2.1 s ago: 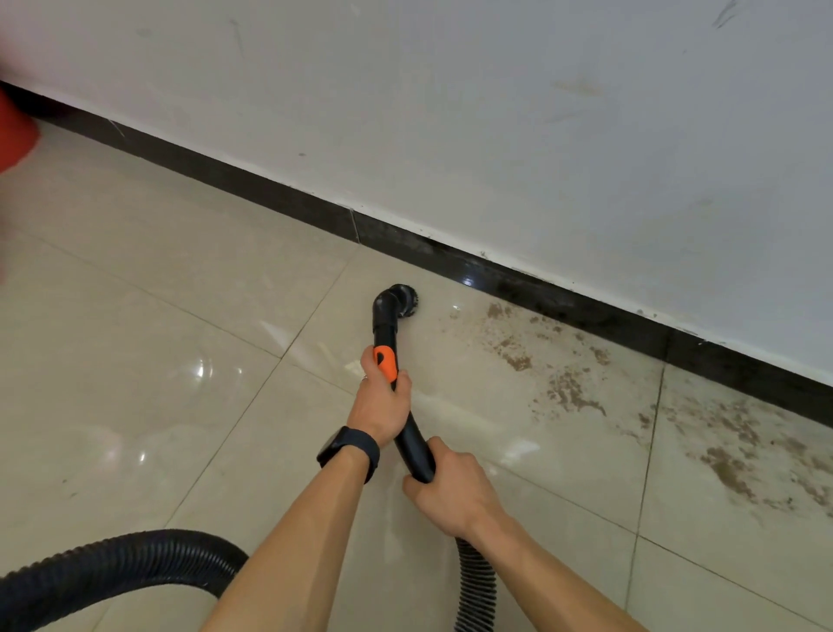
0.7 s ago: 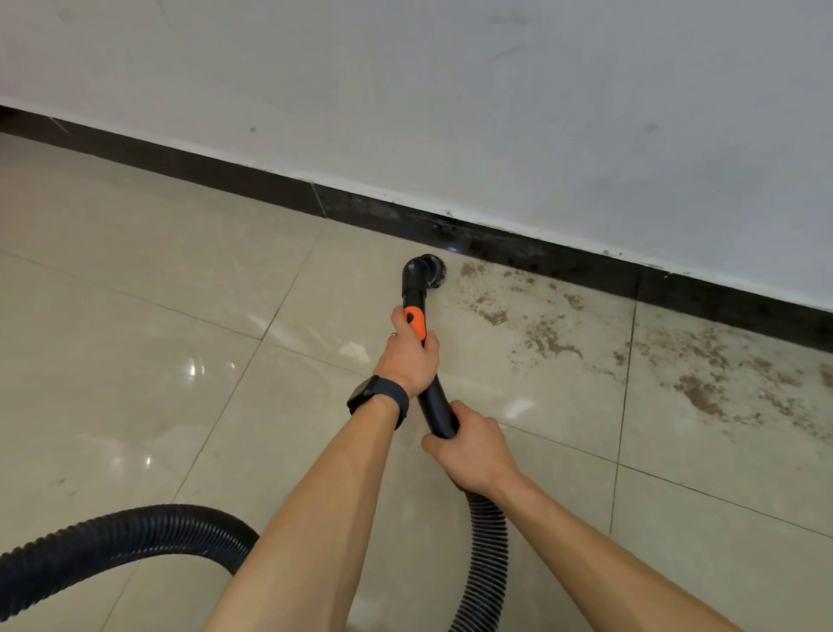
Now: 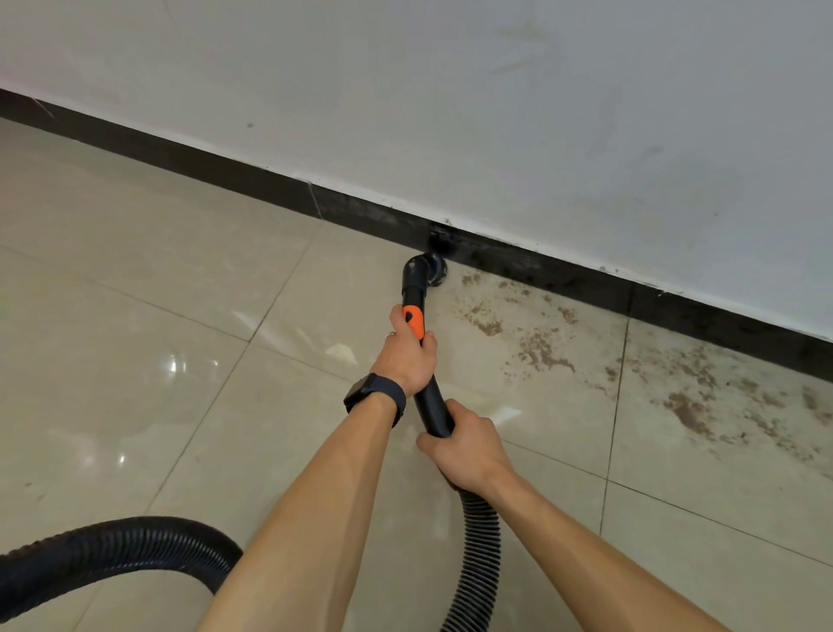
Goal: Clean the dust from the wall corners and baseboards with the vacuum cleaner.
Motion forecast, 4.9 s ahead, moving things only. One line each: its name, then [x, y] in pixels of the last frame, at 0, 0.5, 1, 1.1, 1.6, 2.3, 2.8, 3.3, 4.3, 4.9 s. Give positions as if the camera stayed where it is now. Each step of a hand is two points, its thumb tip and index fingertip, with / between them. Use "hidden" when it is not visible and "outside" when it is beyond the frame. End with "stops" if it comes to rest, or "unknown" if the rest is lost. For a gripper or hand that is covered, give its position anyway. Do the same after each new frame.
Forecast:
black vacuum hose wand with orange collar and round brush: [414, 327] [383, 393] [429, 382] [430, 373] [431, 338] [427, 328] [364, 328] [420, 329] [415, 327] [445, 339]
left hand: [428, 332]/[400, 307] [400, 400]/[373, 364] [444, 389]/[421, 353] [444, 381]/[421, 346] [446, 345]/[421, 314] [440, 334]/[413, 306] [379, 332]/[351, 310] [435, 335]/[406, 307] [428, 335]/[400, 308] [460, 345]/[431, 320]
right hand: [424, 436]/[437, 432] [397, 522]/[413, 515] [426, 509]/[441, 505] [427, 499]/[441, 495] [432, 452]/[445, 449] [432, 438]/[444, 433] [390, 433]/[400, 425] [431, 436]/[445, 432] [424, 437]/[437, 432] [461, 444]/[474, 438]

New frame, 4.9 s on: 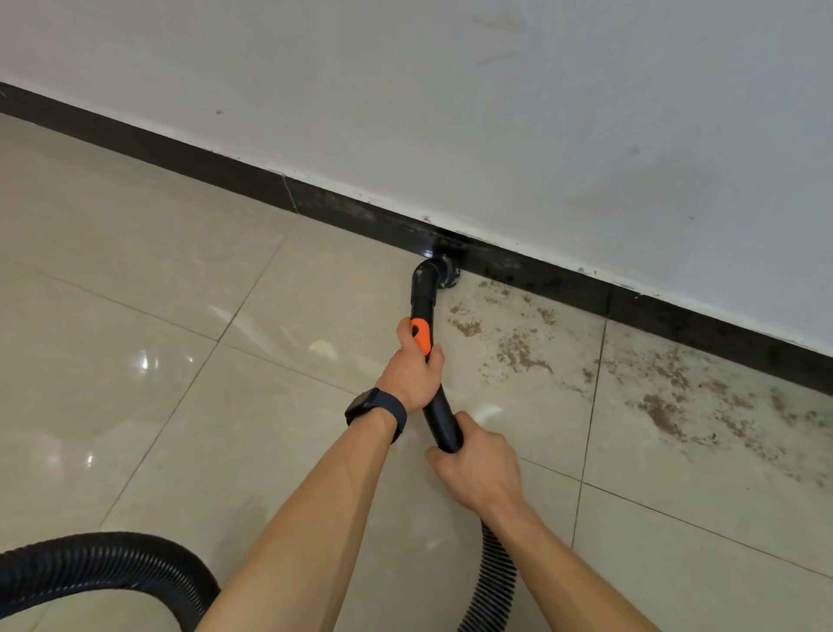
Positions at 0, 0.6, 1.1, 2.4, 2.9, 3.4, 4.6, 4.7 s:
black vacuum hose wand with orange collar and round brush: [422, 340] [422, 334] [370, 329] [401, 405] [426, 390] [425, 361] [413, 349] [428, 340]
left hand: [437, 347]/[408, 320] [439, 338]/[405, 309] [393, 354]/[386, 361] [390, 486]/[387, 472] [409, 472]/[406, 459] [405, 437]/[403, 424] [400, 446]/[395, 442] [413, 435]/[407, 432]
right hand: [436, 448]/[449, 442] [442, 441]/[456, 435] [409, 399]/[406, 397] [418, 364]/[401, 377] [416, 361]/[417, 376] [407, 340]/[410, 350] [386, 339]/[403, 345] [400, 330]/[416, 337]

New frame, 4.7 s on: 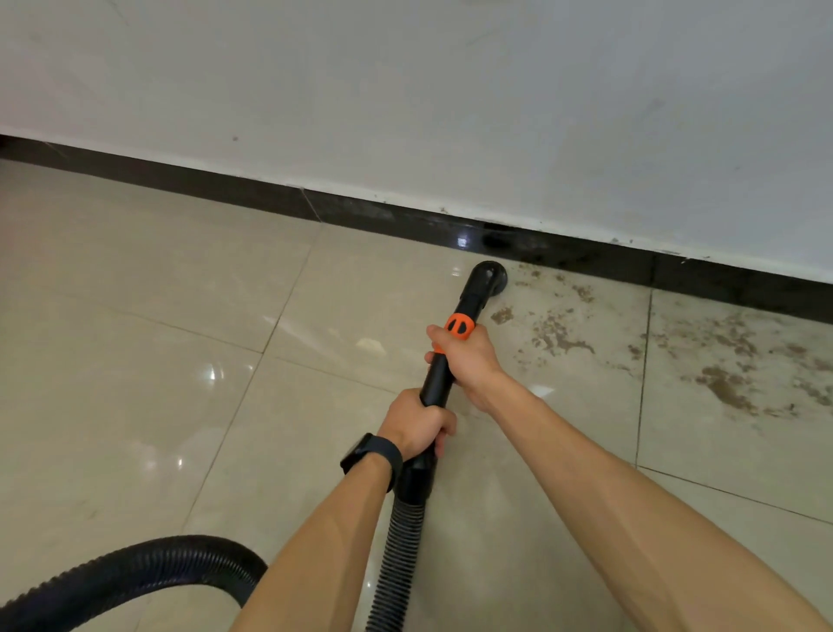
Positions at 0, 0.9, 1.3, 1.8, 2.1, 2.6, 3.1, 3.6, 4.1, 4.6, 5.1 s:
black vacuum hose wand with orange collar and round brush: [456, 334] [461, 326] [429, 381] [481, 435] [549, 444] [586, 437] [479, 414] [483, 378] [496, 353] [507, 333] [529, 332]
left hand: [449, 429]/[443, 427] [448, 420]/[442, 419] [413, 485]/[404, 485] [442, 544]/[436, 539] [501, 539]/[496, 530] [531, 527]/[527, 516] [444, 518]/[440, 514] [455, 475]/[451, 471] [476, 446]/[472, 442] [490, 424]/[486, 420] [509, 428]/[505, 425]
right hand: [427, 326]/[446, 331] [436, 320]/[453, 323] [406, 374]/[428, 372] [457, 426]/[473, 428] [523, 433]/[531, 433] [560, 426]/[562, 423] [455, 410]/[469, 409] [457, 377]/[469, 373] [473, 353]/[484, 349] [483, 333]/[495, 332] [504, 333]/[515, 333]

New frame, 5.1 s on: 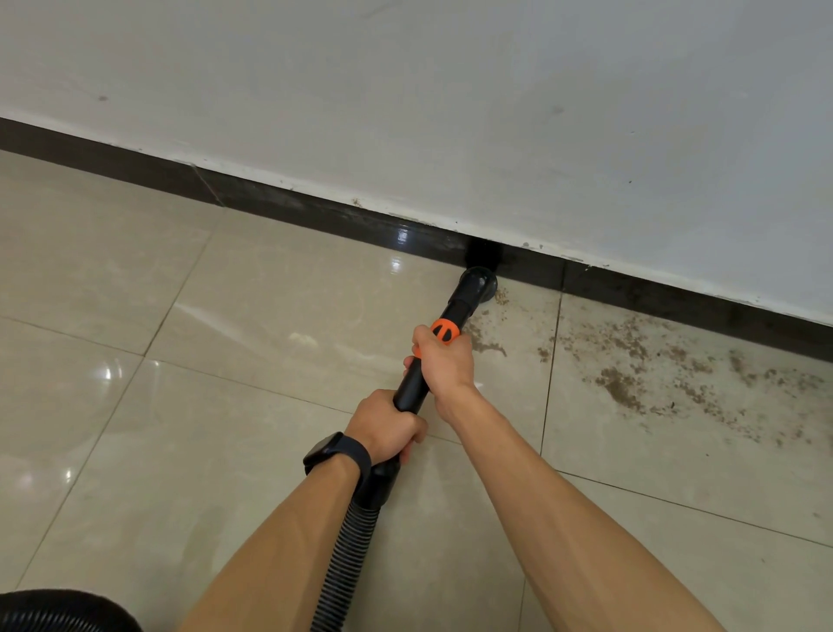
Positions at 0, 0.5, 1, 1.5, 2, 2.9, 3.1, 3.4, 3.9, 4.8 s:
black vacuum hose wand with orange collar and round brush: [440, 336] [420, 350] [408, 381] [409, 405] [437, 412] [451, 373] [449, 368] [452, 353] [457, 338] [450, 391]
left hand: [415, 436]/[411, 434] [389, 453]/[386, 448] [370, 492]/[365, 484] [366, 518]/[362, 514] [388, 519]/[387, 517] [413, 473]/[412, 466] [414, 466]/[413, 460] [420, 451]/[419, 445] [428, 435]/[425, 430] [399, 487]/[398, 485]
right hand: [416, 337]/[429, 336] [396, 346]/[414, 346] [385, 374]/[405, 374] [387, 396]/[407, 395] [416, 402]/[433, 403] [428, 369]/[443, 368] [426, 364]/[443, 362] [427, 349]/[446, 348] [434, 334]/[452, 334] [429, 383]/[446, 386]

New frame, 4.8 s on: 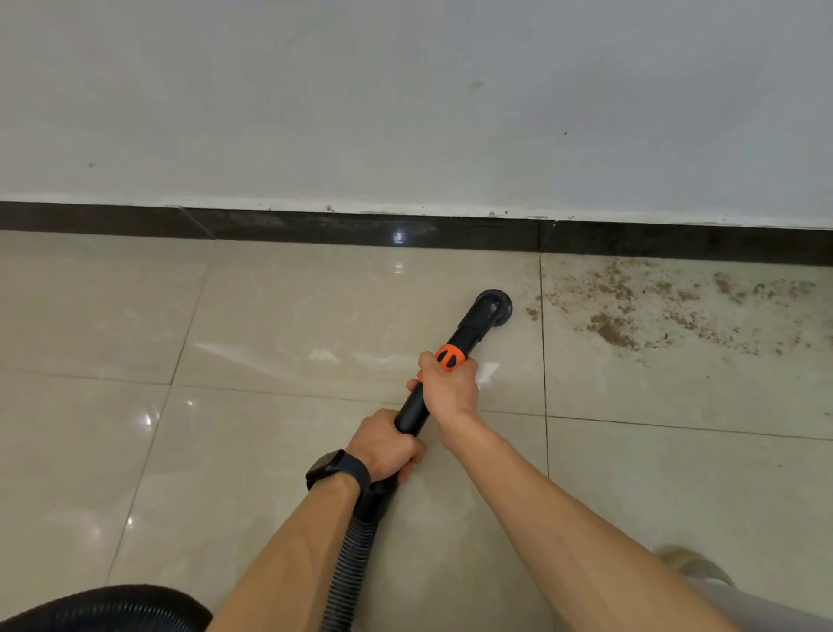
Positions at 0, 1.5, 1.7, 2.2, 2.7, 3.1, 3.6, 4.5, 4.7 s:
black vacuum hose wand with orange collar and round brush: [445, 361] [456, 415] [476, 408] [470, 465] [533, 412] [485, 386] [507, 358] [506, 323] [511, 319]
left hand: [414, 455]/[412, 453] [391, 490]/[392, 481] [414, 484]/[414, 475] [391, 523]/[393, 513] [468, 485]/[471, 476] [451, 473]/[451, 462] [473, 431]/[471, 420] [482, 410]/[472, 394] [478, 402]/[464, 385]
right hand: [424, 358]/[442, 359] [433, 404]/[443, 409] [453, 397]/[460, 402] [449, 454]/[460, 457] [507, 399]/[510, 403] [460, 381]/[468, 378] [477, 356]/[485, 358] [472, 333]/[479, 332] [482, 312]/[503, 310]

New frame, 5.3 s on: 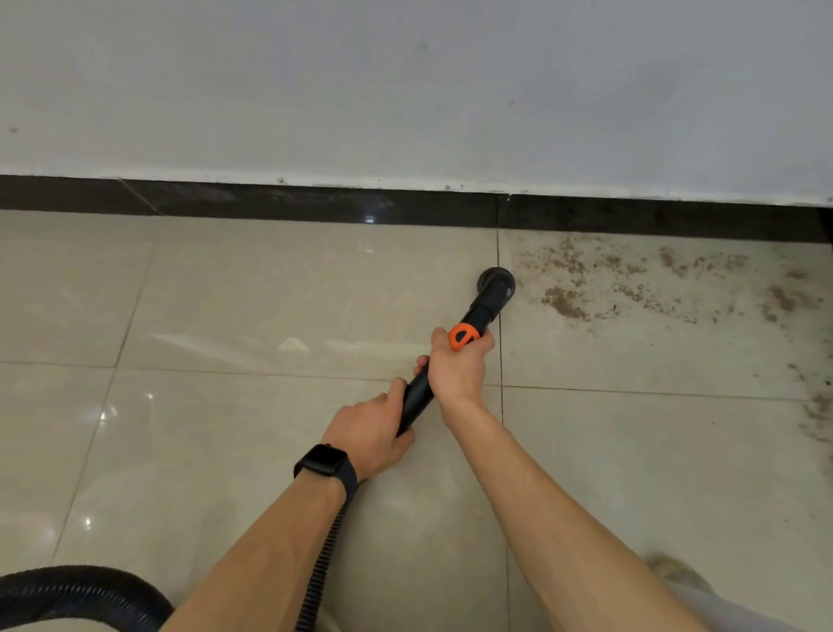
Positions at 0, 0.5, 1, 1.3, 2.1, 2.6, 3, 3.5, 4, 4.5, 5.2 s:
black vacuum hose wand with orange collar and round brush: [459, 343] [528, 383] [479, 362] [548, 379] [547, 373] [470, 348] [491, 326] [498, 300] [495, 291] [448, 307] [577, 375]
left hand: [412, 421]/[403, 396] [455, 446]/[451, 412] [415, 429]/[410, 402] [473, 436]/[472, 403] [475, 428]/[473, 398] [419, 424]/[409, 399] [448, 407]/[438, 382] [457, 378]/[448, 353] [447, 362]/[441, 341] [410, 386]/[397, 364] [508, 444]/[508, 410]
right hand: [440, 331]/[471, 323] [508, 370]/[542, 373] [460, 354]/[487, 352] [526, 368]/[551, 371] [528, 364]/[555, 368] [449, 344]/[476, 337] [468, 324]/[487, 318] [472, 299]/[490, 292] [469, 290]/[481, 286] [423, 303]/[440, 302] [549, 367]/[563, 368]

